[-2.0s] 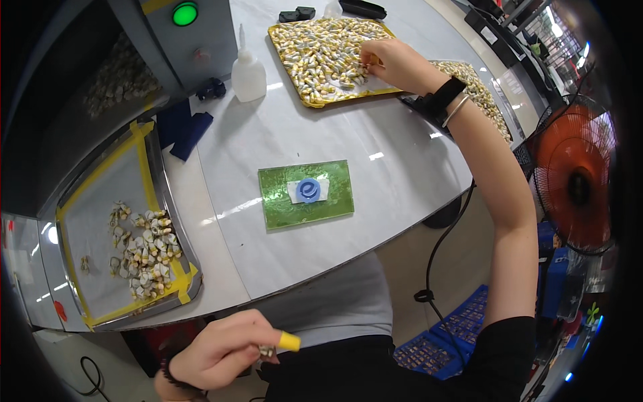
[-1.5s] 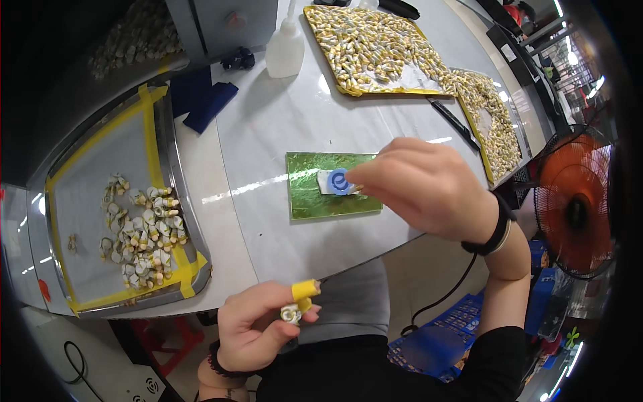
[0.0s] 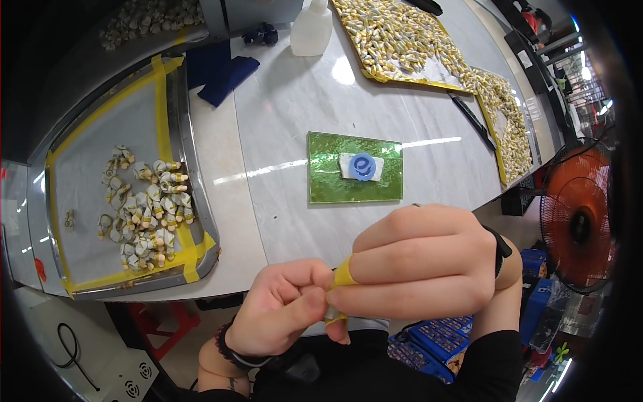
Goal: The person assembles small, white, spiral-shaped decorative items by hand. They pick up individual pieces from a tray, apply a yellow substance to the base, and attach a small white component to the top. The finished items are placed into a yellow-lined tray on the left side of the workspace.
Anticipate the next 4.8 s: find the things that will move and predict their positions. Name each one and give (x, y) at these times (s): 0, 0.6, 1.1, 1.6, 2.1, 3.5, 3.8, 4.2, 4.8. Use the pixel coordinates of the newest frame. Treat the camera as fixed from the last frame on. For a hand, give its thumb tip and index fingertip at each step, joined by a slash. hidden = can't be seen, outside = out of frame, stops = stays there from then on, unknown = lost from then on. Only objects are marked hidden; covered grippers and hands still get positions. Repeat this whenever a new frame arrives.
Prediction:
white figurine torso: (331, 314) (339, 313) (296, 297) (287, 294) (288, 298) (335, 323) (340, 328) (336, 323) (341, 312)
small white and yellow figurine arm: hidden (359, 321) (307, 307) (296, 307) (300, 313) (360, 331) (364, 334) (359, 332) (350, 327)
small white and yellow figurine arm: hidden hidden hidden hidden (441, 165) (356, 310) (357, 314) (354, 309) (335, 319)
left hand: (311, 298)/(345, 296) (349, 332)/(335, 297) (299, 324)/(296, 277) (291, 311)/(283, 272) (298, 322)/(293, 279) (351, 330)/(337, 306) (360, 329)/(344, 308) (360, 329)/(343, 301) (345, 326)/(340, 297)
right hand: (354, 289)/(347, 289) (384, 311)/(378, 315) (515, 127)/(514, 118) (505, 128)/(506, 128) (447, 161)/(442, 149) (365, 305)/(366, 299) (367, 312)/(371, 307) (366, 306)/(371, 300) (363, 325)/(364, 307)

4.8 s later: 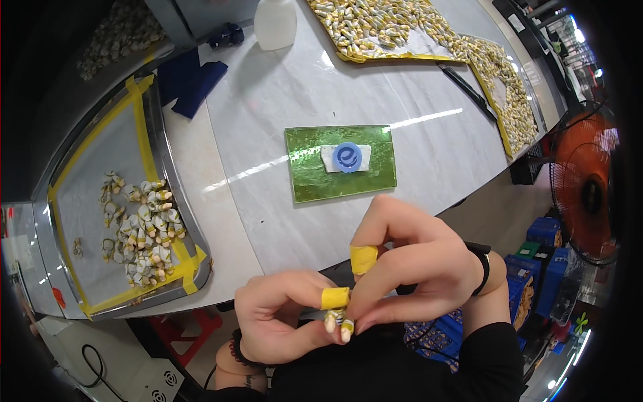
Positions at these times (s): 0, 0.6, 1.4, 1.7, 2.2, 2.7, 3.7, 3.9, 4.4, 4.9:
white figurine torso: hidden hidden hidden hidden hidden (258, 360) (320, 306) (316, 313) (329, 307) (344, 318)
small white and yellow figurine arm: hidden hidden hidden hidden hidden (403, 35) (364, 165) (358, 165) (378, 284) (351, 321)
left hand: (342, 329)/(335, 299) (327, 330)/(316, 312) (90, 82)/(85, 68) (92, 80)/(87, 66) (68, 86)/(76, 81) (262, 383)/(274, 350) (309, 317)/(338, 283) (307, 324)/(339, 291) (321, 324)/(343, 274) (322, 312)/(356, 311)
right hand: (360, 327)/(358, 310) (365, 335)/(357, 312) (454, 258)/(462, 231) (480, 189)/(488, 167) (412, 36)/(409, 30) (407, 39)/(404, 28) (390, 165)/(383, 159) (388, 167)/(378, 160) (397, 269)/(392, 267) (380, 314)/(369, 321)

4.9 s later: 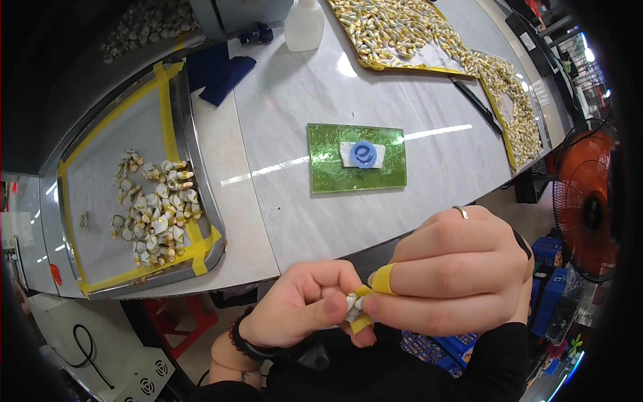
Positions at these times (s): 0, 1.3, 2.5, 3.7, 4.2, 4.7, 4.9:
white figurine torso: (353, 306) (346, 300) (311, 273) (292, 283) (342, 312) (346, 316) (348, 304)
small white and yellow figurine arm: (362, 304) (366, 307) (327, 285) (313, 292) (365, 318) (368, 322) (370, 311)
small white and yellow figurine arm: hidden hidden (499, 93) (374, 172) (360, 299) (359, 303) (363, 290)
left hand: (333, 295)/(363, 302) (368, 317)/(353, 275) (321, 288)/(315, 251) (304, 313)/(287, 256) (368, 350)/(336, 294) (375, 343)/(343, 293) (368, 314)/(347, 275)
right hand: (390, 299)/(381, 302) (407, 288)/(407, 282) (501, 96)/(505, 94) (399, 183)/(390, 171) (380, 296)/(377, 287) (370, 300)/(377, 297) (379, 287)/(381, 280)

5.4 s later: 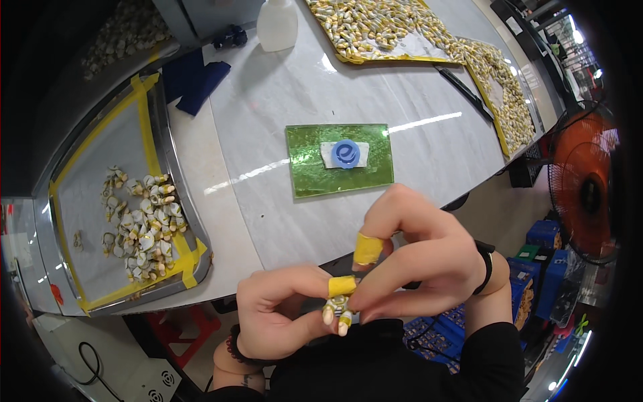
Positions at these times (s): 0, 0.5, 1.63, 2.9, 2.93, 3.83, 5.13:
white figurine torso: (338, 306) (341, 310) (133, 246) hidden hidden hidden hidden
small white and yellow figurine arm: (329, 314) (346, 312) hidden hidden hidden hidden hidden
white figurine torso: hidden hidden hidden hidden hidden (277, 292) (308, 292)
small white and yellow figurine arm: hidden hidden hidden (381, 49) (379, 48) (353, 163) (317, 299)
left hand: (340, 321)/(339, 287) (347, 325)/(348, 307) (121, 262)/(104, 238) (294, 377)/(302, 362) (300, 370)/(309, 350) (271, 316)/(282, 263) (315, 307)/(311, 266)
right hand: (366, 319)/(361, 301) (361, 325)/(363, 308) (415, 317)/(416, 276) (391, 49)/(389, 42) (390, 45)/(389, 38) (384, 167)/(371, 157) (341, 274)/(331, 277)

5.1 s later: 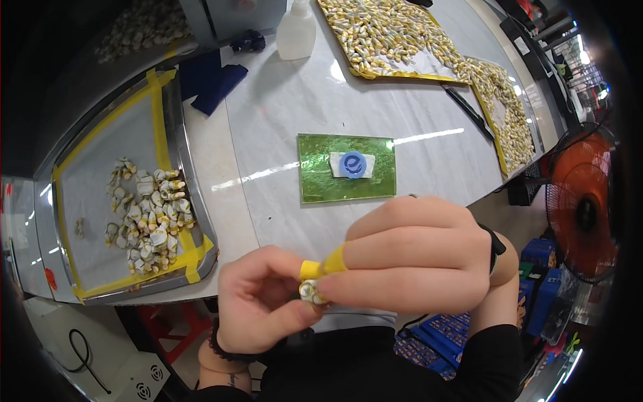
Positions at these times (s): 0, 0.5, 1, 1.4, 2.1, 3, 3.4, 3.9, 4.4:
white figurine torso: (309, 291) (322, 317) (305, 280) (303, 281) (306, 285) (309, 286) (311, 288) (321, 307) (331, 317)
small white and yellow figurine arm: (320, 297) (339, 323) (322, 284) (321, 286) (324, 289) (329, 291) (331, 294) (344, 311) (354, 320)
small white and yellow figurine arm: hidden hidden hidden hidden hidden hidden (363, 178) (351, 291) (344, 306)
left hand: (316, 306)/(313, 268) (346, 325)/(325, 297) (323, 290)/(296, 266) (321, 290)/(299, 265) (323, 295)/(304, 269) (326, 299)/(307, 274) (329, 305)/(306, 274) (340, 311)/(315, 286) (348, 320)/(329, 298)
right hand: (343, 276)/(334, 277) (370, 307)/(370, 312) (503, 91)/(502, 80) (503, 91)/(499, 88) (502, 105)/(502, 101) (401, 163)/(382, 149) (387, 179)/(378, 167) (363, 277)/(358, 267) (354, 293)/(356, 286)

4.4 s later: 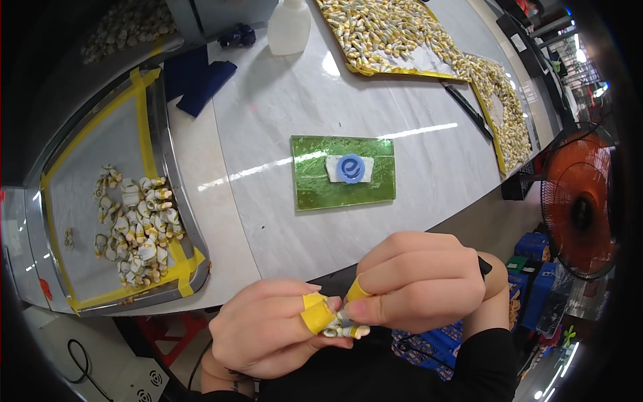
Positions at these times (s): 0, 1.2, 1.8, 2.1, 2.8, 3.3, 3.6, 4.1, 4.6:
white figurine torso: (333, 329) (298, 296) (300, 295) (307, 295) (307, 296) (308, 296) (308, 298) (303, 296) (301, 296)
small white and yellow figurine arm: (356, 331) (319, 303) (320, 302) (327, 301) (328, 303) (328, 302) (328, 305) (321, 303) (319, 303)
small white and yellow figurine arm: (345, 315) (441, 137) (435, 141) (435, 141) (435, 141) (435, 141) (433, 140) (432, 119) (432, 119)
left hand: (349, 329)/(330, 310) (319, 308)/(290, 284) (318, 304)/(295, 281) (323, 306)/(301, 283) (326, 307)/(304, 285) (327, 307)/(303, 284) (328, 309)/(306, 285) (322, 304)/(296, 281) (322, 307)/(294, 283)
right hand: (356, 306)/(359, 300) (453, 140)/(454, 136) (467, 63)/(464, 50) (448, 60)/(445, 55) (452, 47)/(452, 46) (444, 63)/(444, 55) (443, 145)/(448, 137) (492, 89)/(493, 84) (494, 100)/(494, 96)

